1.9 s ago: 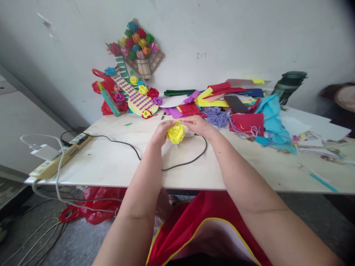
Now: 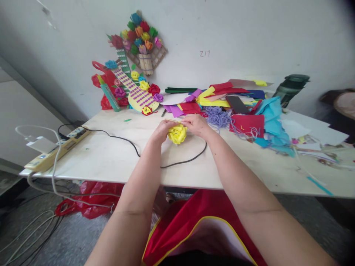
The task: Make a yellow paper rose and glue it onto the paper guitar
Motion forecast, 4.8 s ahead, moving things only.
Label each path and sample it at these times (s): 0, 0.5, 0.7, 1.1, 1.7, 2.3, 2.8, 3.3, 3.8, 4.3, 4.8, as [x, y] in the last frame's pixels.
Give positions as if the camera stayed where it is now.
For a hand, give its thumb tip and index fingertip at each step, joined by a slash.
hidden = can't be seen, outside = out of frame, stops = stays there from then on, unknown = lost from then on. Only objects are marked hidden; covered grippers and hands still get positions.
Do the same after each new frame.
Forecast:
yellow paper rose: [177, 134] [177, 134] [177, 133] [177, 133] [176, 132] [176, 132] [177, 130] [176, 127] [176, 125] stops
left hand: [179, 124]/[180, 127] [178, 124]/[178, 126] [177, 121]/[178, 124] [178, 121]/[178, 125] [177, 123]/[177, 125] [176, 123]/[176, 125] [177, 128]/[178, 125] [177, 125]/[175, 121] [178, 125]/[173, 119] stops
right hand: [181, 123]/[179, 125] [181, 124]/[178, 125] [180, 123]/[178, 124] [181, 123]/[179, 124] [185, 123]/[178, 124] [185, 126]/[177, 124] [186, 125]/[176, 123] [187, 122]/[178, 118] stops

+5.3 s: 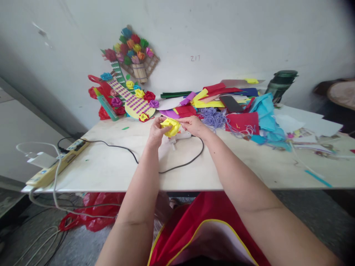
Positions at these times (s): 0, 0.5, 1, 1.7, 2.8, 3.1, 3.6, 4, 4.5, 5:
yellow paper rose: [171, 128] [172, 129] [171, 130] [172, 132] [164, 121] [165, 122] [170, 124] stops
white hot glue gun: [181, 135] [181, 135] [181, 135] [181, 135] [175, 136] [188, 120] [189, 112] stops
thin wooden stick: [179, 121] [179, 121] [179, 122] [180, 124] [173, 110] [174, 110] [182, 120] stops
left hand: [173, 127]/[165, 121] [168, 128]/[166, 123] [164, 122]/[165, 123] [167, 121]/[165, 126] [156, 117]/[160, 121] [157, 117]/[159, 120] [163, 118]/[165, 121] stops
right hand: [180, 124]/[174, 120] [182, 124]/[174, 120] [182, 126]/[174, 121] [183, 126]/[174, 123] [183, 138]/[178, 133] [192, 127]/[193, 124] [188, 122]/[196, 122] [188, 123]/[194, 122] [188, 123]/[188, 118] [188, 123]/[189, 117]

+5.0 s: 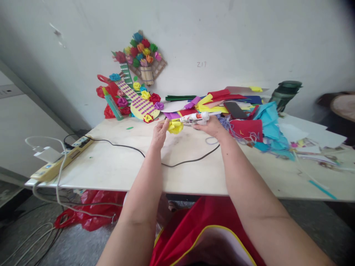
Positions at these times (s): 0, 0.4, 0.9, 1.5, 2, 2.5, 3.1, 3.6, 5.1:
yellow paper rose: [176, 126] [176, 127] [171, 125] [164, 121] [168, 123] [175, 130] [178, 134] [179, 136] [175, 128]
white hot glue gun: [194, 117] [194, 118] [199, 114] [182, 133] [180, 138] [186, 139] stops
thin wooden stick: [186, 124] [186, 124] [177, 114] [174, 107] [179, 111] [185, 123] stops
left hand: [168, 120]/[171, 123] [167, 120]/[171, 122] [162, 118]/[165, 122] [153, 117]/[157, 121] [159, 118]/[163, 121] [168, 121]/[170, 124] [174, 124]/[174, 129] [176, 126]/[175, 129] [174, 129]/[172, 123]
right hand: [193, 126]/[193, 121] [192, 126]/[193, 119] [194, 123]/[194, 118] [188, 136]/[182, 126] [186, 141]/[180, 134] [188, 125]/[185, 120] [185, 126]/[183, 129] [184, 128]/[184, 131] [186, 123]/[187, 128]

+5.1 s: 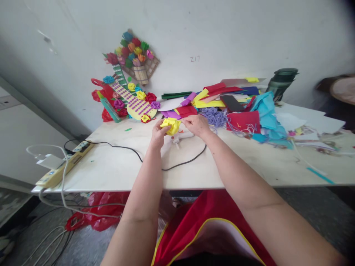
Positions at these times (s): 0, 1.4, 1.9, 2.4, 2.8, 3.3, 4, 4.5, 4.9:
thin wooden stick: [182, 121] [185, 120] [186, 120] [188, 118] [188, 114] [183, 117] [189, 119] [188, 122] [185, 123]
right hand: [182, 120]/[184, 125] [187, 119]/[186, 123] [189, 119]/[189, 123] [194, 116]/[195, 120] [186, 118]/[188, 122] [180, 122]/[182, 124] [188, 121]/[190, 123] [188, 123]/[190, 125] [181, 123]/[187, 128]

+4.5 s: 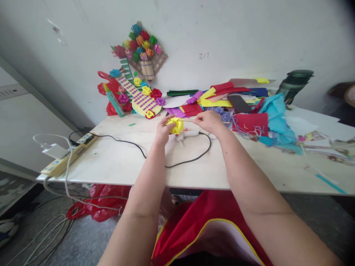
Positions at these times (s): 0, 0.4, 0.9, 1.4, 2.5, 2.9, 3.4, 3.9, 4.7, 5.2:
thin wooden stick: [193, 120] [191, 121] [191, 122] [190, 122] [208, 121] [209, 122] [210, 119] stops
left hand: [176, 125]/[174, 116] [178, 125]/[177, 116] [181, 127]/[180, 119] [181, 128]/[182, 120] [181, 127]/[181, 121] [181, 126]/[181, 121] [178, 126]/[180, 121] [179, 126]/[180, 121] [179, 127]/[179, 117] [179, 127]/[179, 118]
right hand: [193, 121]/[195, 124] [187, 121]/[192, 126] [183, 122]/[189, 124] [185, 122]/[187, 120] [186, 123]/[183, 122] [186, 123]/[184, 122] [193, 120]/[193, 121] stops

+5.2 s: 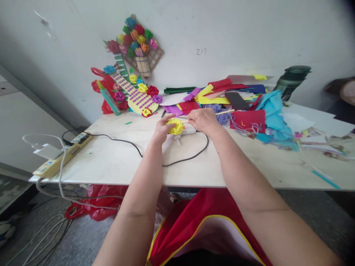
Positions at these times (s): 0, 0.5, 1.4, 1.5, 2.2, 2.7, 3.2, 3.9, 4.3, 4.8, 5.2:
yellow paper rose: [176, 126] [176, 127] [171, 122] [171, 122] [170, 121] [169, 119] [169, 118] [178, 118] [180, 118] stops
thin wooden stick: [208, 116] [207, 117] [196, 113] [193, 114] [192, 115] [218, 98] [194, 119] [193, 112] stops
left hand: [176, 125]/[176, 115] [175, 126]/[176, 117] [170, 121]/[164, 110] [170, 120]/[164, 110] [170, 120]/[165, 111] [168, 119]/[164, 113] [168, 117]/[162, 112] [176, 118]/[173, 113] [180, 119]/[175, 111] [179, 121]/[178, 113] [178, 121]/[180, 114]
right hand: [189, 120]/[189, 121] [189, 119]/[188, 122] [189, 113]/[190, 115] [187, 114]/[188, 117] [186, 114]/[188, 119] [212, 94]/[203, 102] [181, 117]/[185, 118] [188, 119]/[187, 120] stops

